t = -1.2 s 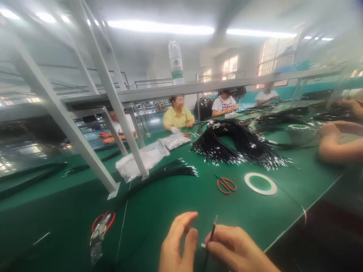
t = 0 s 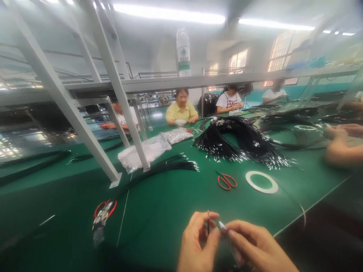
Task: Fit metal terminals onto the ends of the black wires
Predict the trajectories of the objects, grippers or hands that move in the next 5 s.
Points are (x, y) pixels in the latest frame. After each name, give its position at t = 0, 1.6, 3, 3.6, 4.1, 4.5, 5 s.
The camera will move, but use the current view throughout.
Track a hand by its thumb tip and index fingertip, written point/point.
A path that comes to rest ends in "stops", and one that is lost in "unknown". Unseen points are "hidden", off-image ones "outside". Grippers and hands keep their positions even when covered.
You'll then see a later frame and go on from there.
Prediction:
single black wire: (209, 228) (218, 241) (224, 229) (228, 229) (230, 223) (224, 222) (221, 224)
strip of metal terminals: (236, 255) (235, 263) (249, 262) (245, 257) (251, 264) (246, 271) outside
left hand: (217, 225)/(219, 221) (224, 236)/(225, 246) (225, 227)/(231, 234) (222, 232)/(232, 231) (227, 239)/(233, 224) (221, 225)/(225, 219) (225, 223)/(225, 221)
right hand: (222, 230)/(221, 241) (235, 243)/(225, 242) (227, 225)/(229, 238) (228, 224)/(230, 234) (229, 221)/(233, 233) (224, 219)/(222, 228) (221, 221)/(223, 232)

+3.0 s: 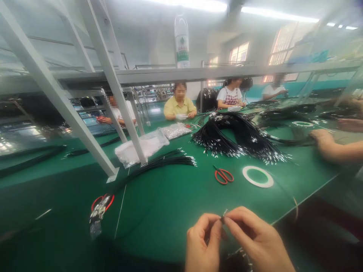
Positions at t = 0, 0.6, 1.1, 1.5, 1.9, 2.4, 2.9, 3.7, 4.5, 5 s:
single black wire: (220, 222) (223, 222) (226, 216) (220, 215) (217, 217) (218, 219) (214, 218) (214, 221) (216, 222) (215, 224)
strip of metal terminals: (243, 253) (239, 248) (245, 255) (240, 262) (237, 262) (240, 261) (228, 245) (238, 258) (241, 264) (240, 260)
left hand: (221, 220)/(226, 227) (218, 225)/(227, 224) (222, 231)/(229, 217) (217, 218)/(221, 212) (221, 217)/(221, 214) (215, 216)/(220, 220) unknown
right hand: (223, 218)/(224, 230) (224, 217)/(226, 226) (224, 214)/(228, 226) (220, 213)/(218, 221) (217, 214)/(219, 225) (218, 217)/(216, 226) (219, 214)/(216, 225) (219, 219)/(216, 222) (219, 219)/(217, 229) (218, 220)/(218, 230)

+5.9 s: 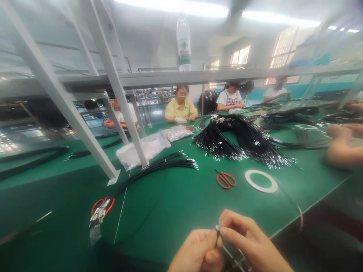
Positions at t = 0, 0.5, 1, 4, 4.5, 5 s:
bundle of black wires: (129, 181) (129, 181) (129, 181) (217, 18) (162, 237) (170, 235)
single black wire: (217, 238) (216, 240) (221, 245) hidden hidden hidden
strip of metal terminals: (234, 258) outside outside hidden hidden (272, 267)
left hand: (224, 234)/(218, 253) (225, 235)/(218, 247) (229, 237)/(224, 258) (216, 37)/(205, 33) (109, 205)/(125, 199) (145, 241)/(151, 228)

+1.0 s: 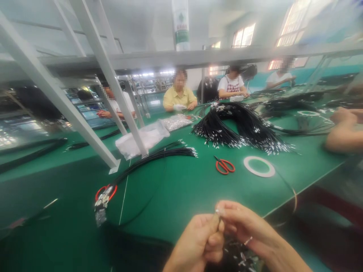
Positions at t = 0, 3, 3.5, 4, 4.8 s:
bundle of black wires: (130, 170) outside (163, 217) (170, 215) (154, 218)
strip of metal terminals: (241, 249) hidden hidden (264, 238) (267, 257)
left hand: (226, 215)/(221, 233) outside (111, 191)/(126, 185) (148, 221)/(153, 210) (250, 237)/(260, 227)

